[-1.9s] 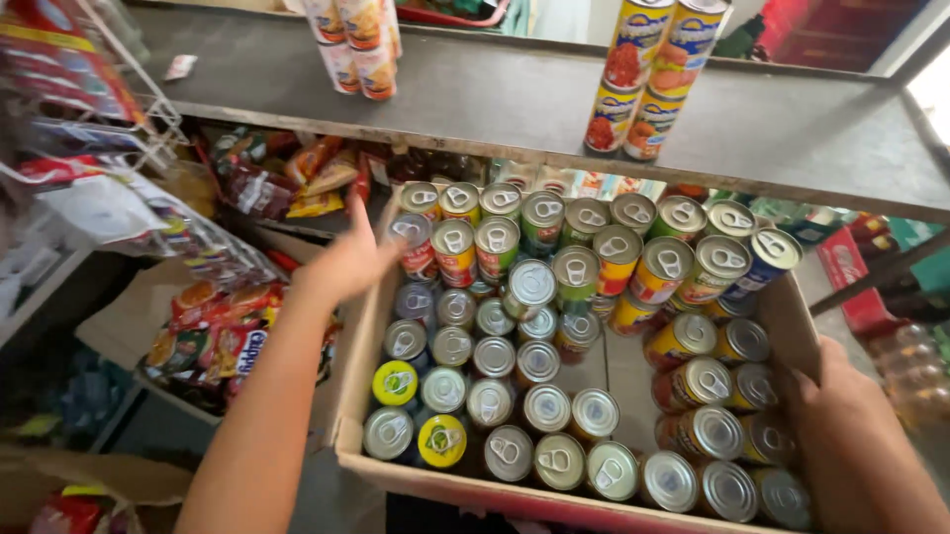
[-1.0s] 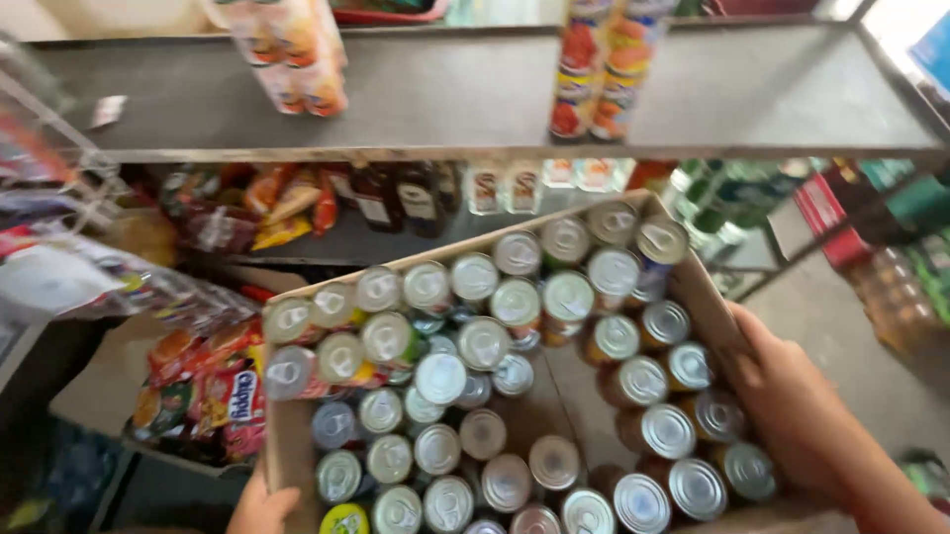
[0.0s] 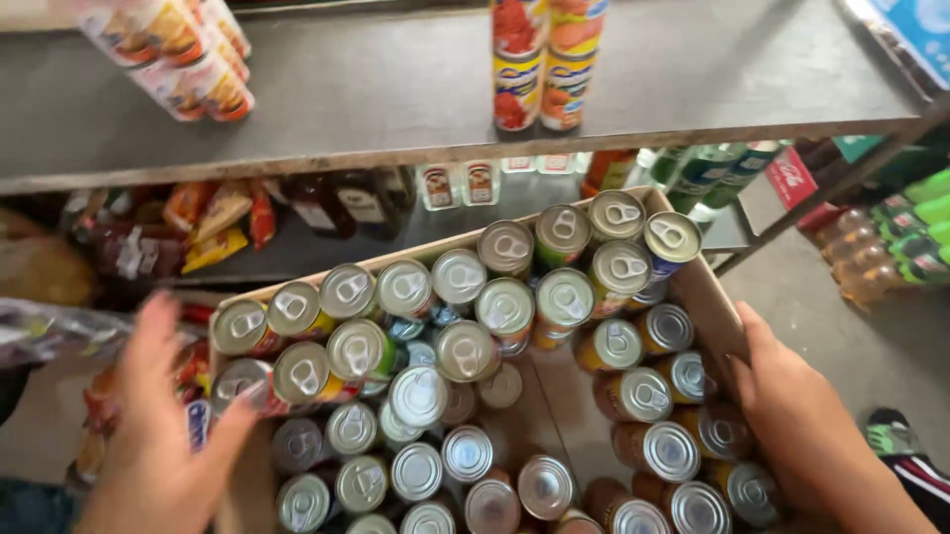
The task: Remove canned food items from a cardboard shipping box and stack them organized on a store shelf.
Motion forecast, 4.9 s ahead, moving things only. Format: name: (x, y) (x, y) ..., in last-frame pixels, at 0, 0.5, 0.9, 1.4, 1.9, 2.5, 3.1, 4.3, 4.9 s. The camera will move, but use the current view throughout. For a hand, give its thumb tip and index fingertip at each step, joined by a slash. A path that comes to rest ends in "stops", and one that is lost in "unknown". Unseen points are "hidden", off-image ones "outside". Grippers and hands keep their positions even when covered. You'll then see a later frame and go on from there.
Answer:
cardboard box of canned food: (497, 408) (471, 392) stops
yellow Argentina corned beef can: (635, 395) (635, 395) (608, 387) (601, 392) (461, 265) (474, 273) (468, 296) (446, 311) (457, 304)
yellow Argentina corned beef can: (609, 346) (609, 346) (609, 346) (609, 346) (588, 335) (627, 262) (487, 224) (495, 222) (504, 225)
left hand: (256, 397)/(167, 307) (468, 280)/(467, 213) (537, 436)/(548, 423) (586, 436)/(572, 349) (473, 290)/(481, 240) (506, 317)/(476, 235) (497, 318)/(474, 239) (483, 319)/(467, 241) (497, 316)/(470, 243)
right hand: (732, 361)/(742, 308) (644, 312)/(653, 261) (628, 401)/(649, 382) (634, 409)/(650, 360) (594, 366)/(631, 316) (646, 289)/(684, 243) (486, 228)/(548, 174) (523, 278)/(508, 146) (551, 272)/(516, 128)

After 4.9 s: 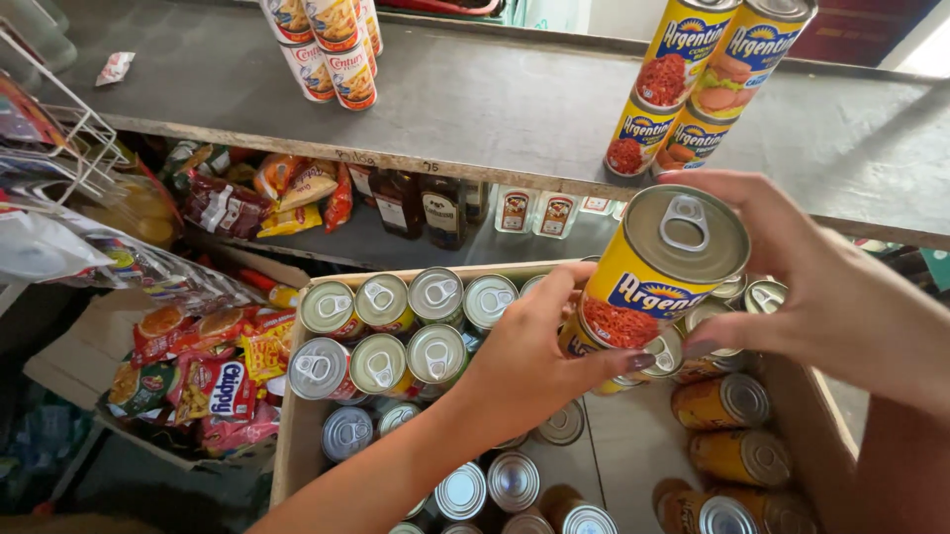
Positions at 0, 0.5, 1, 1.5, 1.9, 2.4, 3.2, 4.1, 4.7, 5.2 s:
yellow Argentina corned beef can: (597, 338) (623, 278) (600, 118) (593, 137) stops
yellow Argentina corned beef can: (661, 270) (672, 164) (624, 11) (614, 38) (618, 36) (618, 34) hidden hidden hidden hidden
yellow Argentina tocino can: (710, 515) (710, 515) (710, 515) (710, 515) (710, 515) (710, 515) (710, 515) (736, 523) (715, 497) (700, 444)
left hand: (634, 359)/(612, 279) (647, 254)/(637, 205) (621, 91)/(605, 60) (601, 111)/(600, 76) (601, 107)/(593, 73) (597, 103)/(594, 70) (640, 327)/(677, 250) (646, 434)/(675, 411) (656, 471)/(663, 423) (667, 421)/(681, 394)
right hand: (690, 326)/(682, 178) (783, 113)/(795, 94) (746, 114)/(742, 106) (710, 145)/(711, 116) (715, 141)/(717, 112) (720, 141)/(719, 109) (853, 340)/(837, 285) outside/(734, 473) (736, 524)/(731, 456) (775, 372)/(787, 363)

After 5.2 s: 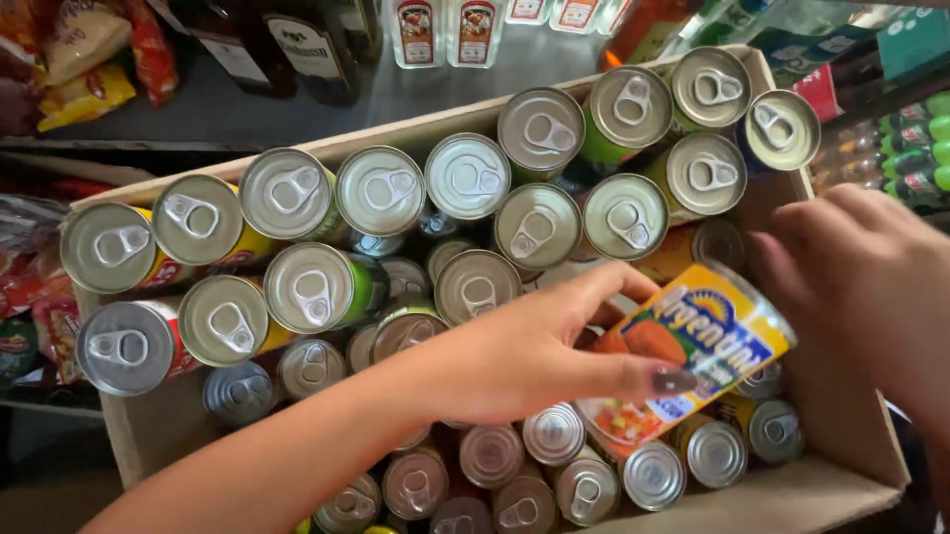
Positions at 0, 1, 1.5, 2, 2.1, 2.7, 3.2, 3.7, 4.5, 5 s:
yellow Argentina tocino can: (683, 359) (524, 146) (504, 157) (568, 275) (557, 328) (498, 282) (469, 263) outside hidden hidden
yellow Argentina meat loaf can: (698, 249) (683, 259) (703, 217) (774, 70) (697, 105) (574, 27) (607, 25) outside (487, 210) (485, 205)
left hand: (662, 379)/(664, 309) (515, 142)/(523, 78) (534, 192)/(488, 66) (615, 282)/(582, 104) (615, 285)/(573, 106) (584, 250)/(539, 104) (582, 252)/(540, 96) (348, 78)/outside (380, 78)/outside (436, 127)/outside
right hand: (768, 241)/(781, 226) (694, 284)/(735, 264) unknown

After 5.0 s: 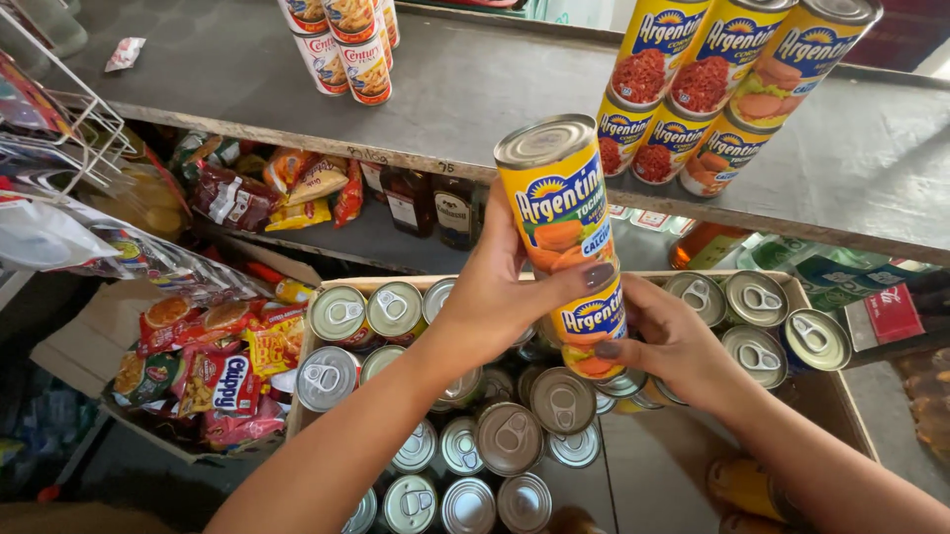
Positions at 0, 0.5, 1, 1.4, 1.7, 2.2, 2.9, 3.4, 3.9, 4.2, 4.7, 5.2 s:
yellow Argentina tocino can: (557, 205) (560, 209) (610, 183) (599, 180) (603, 187) (622, 194) (631, 210) (641, 231) (635, 236) (638, 233) (643, 240) (638, 243)
left hand: (594, 275)/(552, 173) (611, 287)/(552, 173) (621, 294)/(595, 220) (616, 287)/(595, 222) (618, 295)/(600, 222) (613, 303)/(603, 215) (622, 299)/(613, 221) (618, 314)/(612, 225) (626, 313)/(616, 219) (622, 314)/(613, 219) (626, 326)/(616, 228) (615, 328)/(612, 234)
right hand: (600, 346)/(584, 292) (596, 353)/(580, 292) (609, 336)/(596, 272) (609, 335)/(595, 272) (605, 337)/(597, 268) (602, 343)/(593, 272) (601, 347)/(594, 273) (613, 334)/(612, 265) (629, 322)/(636, 250) (635, 328)/(635, 255) (641, 329)/(638, 253) (627, 335)/(631, 252)

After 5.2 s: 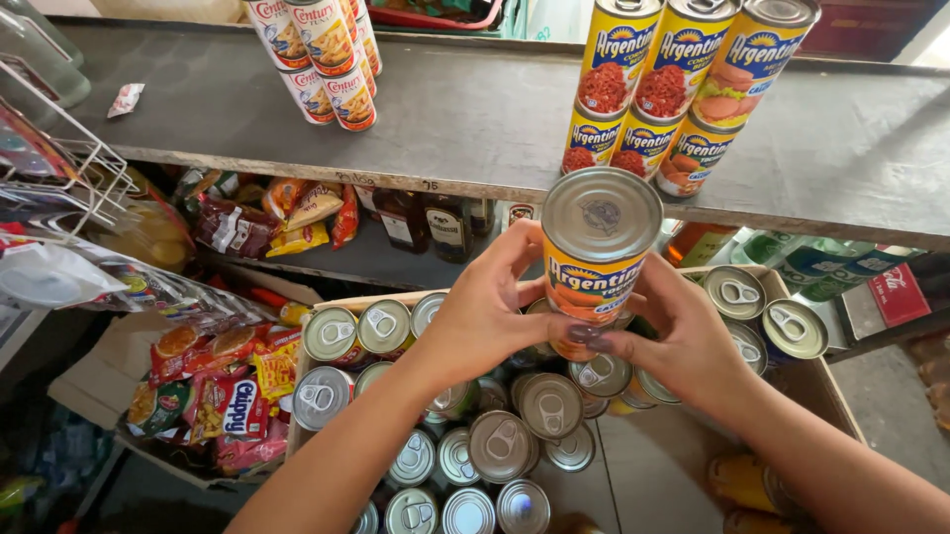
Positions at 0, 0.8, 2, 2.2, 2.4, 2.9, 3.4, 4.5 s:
yellow Argentina tocino can: (597, 249) outside (926, 20) (920, 24) (906, 23) (770, 97) stops
yellow Argentina meat loaf can: (579, 335) (790, 140) (783, 152) (780, 152) (771, 151) (747, 159) stops
yellow Argentina corned beef can: (745, 479) (745, 479) (745, 479) (745, 479) (745, 479) (745, 479) (745, 479) (690, 499)
left hand: (580, 333)/(572, 243) (563, 176)/(564, 111) (611, 137)/(582, 75) (610, 139)/(581, 77) (607, 140)/(581, 77) (601, 103)/(567, 30) (626, 426)/(637, 376) (660, 519)/(668, 442)
right hand: (596, 339)/(596, 258) (814, 133)/(828, 81) (800, 131)/(810, 103) (793, 131)/(800, 105) (784, 130)/(789, 101) (814, 125)/(829, 97) (803, 378)/(787, 338) (778, 521)/(786, 467)

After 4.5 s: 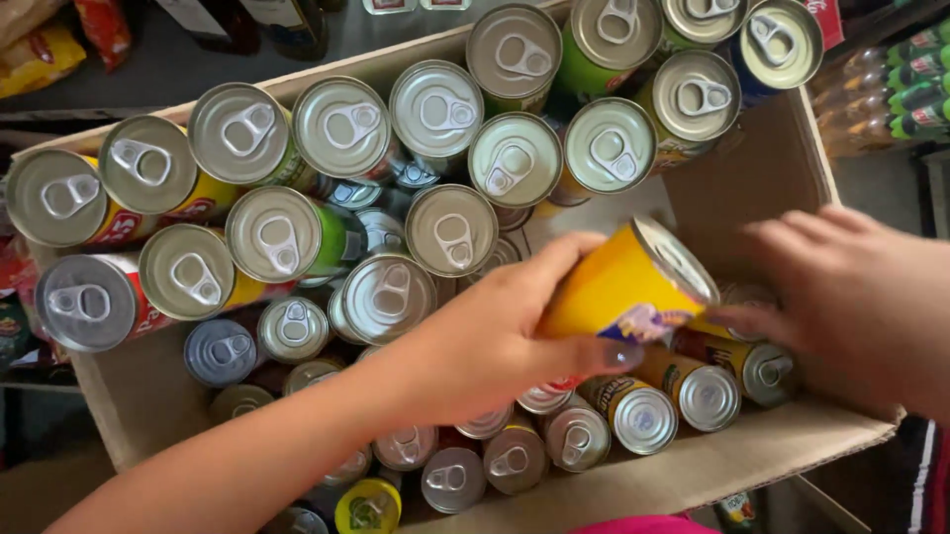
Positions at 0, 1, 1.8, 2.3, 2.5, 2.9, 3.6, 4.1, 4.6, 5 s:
yellow Argentina corned beef can: (623, 297) (495, 45) (499, 110) (521, 127) (522, 134) (524, 139) outside outside outside (540, 75)
yellow Argentina corned beef can: (738, 314) (791, 105) (714, 4) outside outside outside outside (521, 136) (511, 143) outside
left hand: (624, 368)/(623, 261) (521, 75)/outside (564, 148)/outside (562, 153)/outside (566, 153)/outside (568, 146)/outside outside unknown
right hand: (727, 310)/(739, 251) (846, 148)/outside (687, 100)/outside unknown

